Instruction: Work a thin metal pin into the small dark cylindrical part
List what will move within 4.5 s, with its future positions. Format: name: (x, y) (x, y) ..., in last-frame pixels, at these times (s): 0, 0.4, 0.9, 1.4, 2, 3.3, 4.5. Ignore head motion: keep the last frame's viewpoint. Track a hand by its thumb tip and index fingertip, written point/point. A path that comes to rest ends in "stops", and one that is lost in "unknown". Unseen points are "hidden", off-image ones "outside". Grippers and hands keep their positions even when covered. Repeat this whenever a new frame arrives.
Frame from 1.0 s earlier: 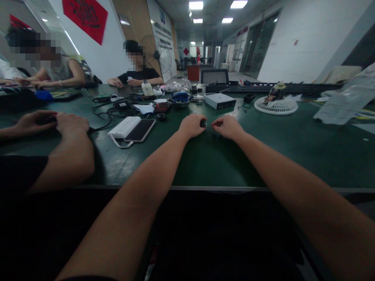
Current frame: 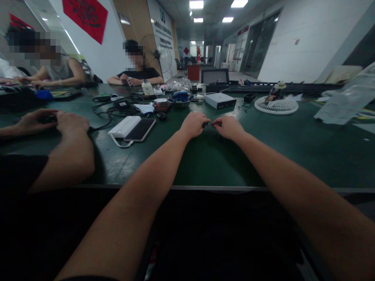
small dark cylindrical part: (204, 124) (204, 122) (198, 119) (198, 120) (202, 122) (206, 125) hidden
thin metal pin tool with dark handle: (216, 123) (215, 122) (209, 129) (216, 125) (217, 120) stops
left hand: (203, 127)/(211, 123) (202, 124)/(209, 118) (198, 122)/(201, 115) (198, 123)/(201, 116) (201, 126)/(205, 119) (207, 129)/(211, 126) unknown
right hand: (215, 126)/(212, 126) (214, 125)/(215, 126) (206, 133)/(206, 131) (213, 129)/(216, 128) (212, 124)/(214, 122) (212, 126)/(209, 125) (213, 126)/(213, 124)

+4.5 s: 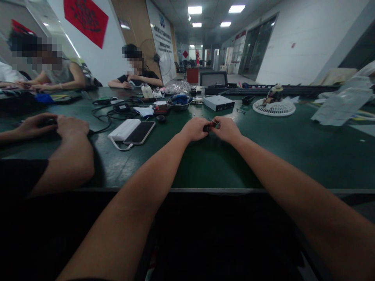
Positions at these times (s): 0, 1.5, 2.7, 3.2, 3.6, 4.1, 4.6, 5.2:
small dark cylindrical part: hidden (202, 125) (209, 124) (208, 125) (208, 125) (207, 125) (212, 126) (215, 126)
thin metal pin tool with dark handle: (216, 125) (213, 128) hidden hidden hidden (221, 125) (222, 125) (227, 123)

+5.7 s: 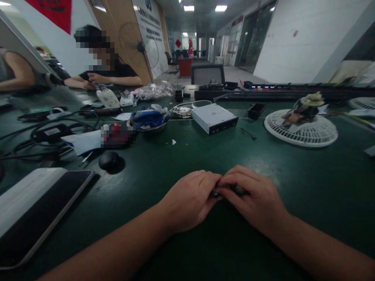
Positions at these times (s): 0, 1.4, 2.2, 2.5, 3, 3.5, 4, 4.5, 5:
small dark cylindrical part: (214, 193) (202, 185) (203, 186) (204, 185) (205, 184) (204, 185) (205, 180) (207, 183) (204, 176)
thin metal pin tool with dark handle: (236, 189) hidden (215, 183) (217, 184) (215, 186) (218, 189) (220, 193) (222, 198) (220, 201)
left hand: (219, 196)/(223, 187) (206, 182)/(212, 181) (207, 188)/(211, 179) (206, 190)/(212, 178) (207, 186)/(211, 179) (208, 186)/(215, 180) (209, 182)/(214, 168) (210, 185)/(218, 171) (205, 178)/(212, 167)
right hand: (222, 186)/(218, 187) (219, 249)/(209, 238) (225, 190)/(212, 175) (223, 188)/(213, 173) (224, 189)/(211, 184) (225, 190)/(209, 181) (232, 189)/(212, 172) (221, 191)/(213, 176) (225, 191)/(212, 173)

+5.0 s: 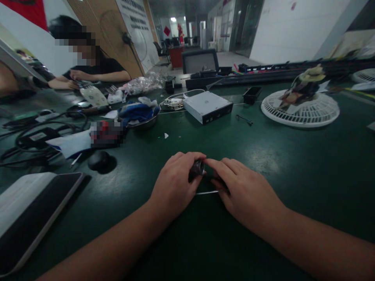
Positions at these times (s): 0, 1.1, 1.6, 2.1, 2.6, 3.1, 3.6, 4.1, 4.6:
small dark cylindrical part: (197, 169) (203, 174) (202, 179) (201, 185) (198, 169) (195, 167) (196, 171) (192, 165) (189, 160)
thin metal pin tool with dark handle: (215, 192) (225, 185) (229, 180) (230, 177) (221, 165) (214, 175) (214, 176) (218, 174) (218, 171)
left hand: (199, 171)/(204, 159) (206, 180)/(214, 164) (210, 183)/(216, 173) (209, 183)/(216, 181) (202, 172)/(207, 161) (194, 171)/(201, 162) (196, 171)/(206, 166) (192, 167)/(200, 157) (194, 164)/(197, 152)
right hand: (220, 181)/(205, 164) (219, 175)/(210, 171) (217, 176)/(213, 177) (215, 178)/(220, 178) (221, 170)/(213, 161) (220, 178)/(204, 172) (220, 180)/(202, 174) (216, 178)/(207, 169) (216, 182)/(215, 178)

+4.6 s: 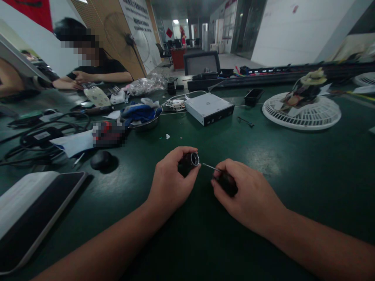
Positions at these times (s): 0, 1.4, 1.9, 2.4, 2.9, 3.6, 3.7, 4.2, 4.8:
small dark cylindrical part: (190, 161) (199, 168) (195, 170) (195, 171) (196, 173) (193, 161) (193, 161) (195, 164) (200, 170)
thin metal pin tool with dark handle: (219, 173) (223, 166) (214, 177) (214, 175) (217, 177) (210, 180) (211, 180) (220, 205) (226, 208)
small shiny metal insert: hidden hidden hidden hidden hidden hidden (215, 184) (212, 181) (207, 177)
left hand: (195, 166)/(198, 153) (202, 171)/(206, 161) (196, 171)/(204, 165) (196, 171)/(205, 167) (198, 173)/(208, 169) (196, 166)/(198, 154) (196, 167)/(198, 154) (198, 168)/(202, 157) (203, 176)/(209, 165)
right hand: (217, 183)/(216, 179) (223, 170)/(217, 162) (220, 179)/(206, 174) (221, 179)/(206, 174) (221, 179)/(205, 172) (212, 186)/(211, 184) (211, 189)/(211, 184) (215, 189)/(203, 182) (215, 186)/(204, 183)

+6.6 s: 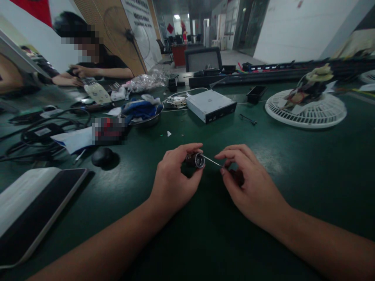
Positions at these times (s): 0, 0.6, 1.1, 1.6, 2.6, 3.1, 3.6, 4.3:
small dark cylindrical part: (196, 161) (198, 163) (200, 166) (201, 167) (197, 162) (197, 162) (200, 166) (206, 172)
thin metal pin tool with dark handle: (221, 165) (221, 169) (218, 172) (220, 174) (216, 204) (217, 183) (216, 192) (223, 186)
left hand: (199, 165)/(202, 147) (197, 167)/(206, 155) (196, 169)/(209, 157) (198, 169)/(212, 159) (195, 167)/(206, 153) (196, 167)/(206, 152) (200, 172)/(210, 156) (209, 179)/(219, 163)
right hand: (226, 171)/(215, 161) (226, 174)/(210, 168) (224, 178)/(207, 171) (226, 177)/(207, 171) (216, 190)/(203, 184) (217, 183)/(211, 177) (219, 182)/(209, 171) (221, 179)/(213, 178)

